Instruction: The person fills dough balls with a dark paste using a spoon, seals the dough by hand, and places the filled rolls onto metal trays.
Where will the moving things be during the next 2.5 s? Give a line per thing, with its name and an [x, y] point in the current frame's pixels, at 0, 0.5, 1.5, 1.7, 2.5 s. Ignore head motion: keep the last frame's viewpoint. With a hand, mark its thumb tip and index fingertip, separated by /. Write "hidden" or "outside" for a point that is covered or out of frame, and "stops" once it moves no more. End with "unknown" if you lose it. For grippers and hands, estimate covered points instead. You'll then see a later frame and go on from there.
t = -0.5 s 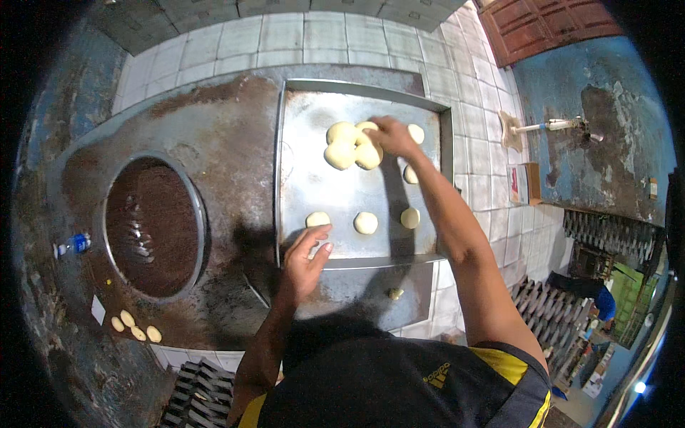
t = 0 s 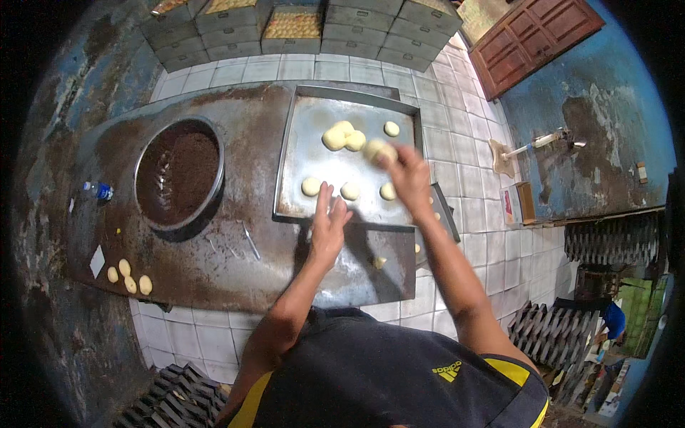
pale dough ball: [378, 153] [351, 274] [170, 272] [150, 263] [169, 226]
metal spoon: [250, 240] [250, 240] [246, 222] [212, 242] [174, 219]
left hand: [334, 201]/[333, 189] [336, 252]/[344, 265] [182, 275]/[171, 256] [164, 266]/[146, 245] [177, 224]/[158, 214]
right hand: [382, 157]/[388, 145] [349, 280]/[345, 269] [251, 228]/[256, 226] [224, 243]/[226, 245] [186, 230]/[181, 221]

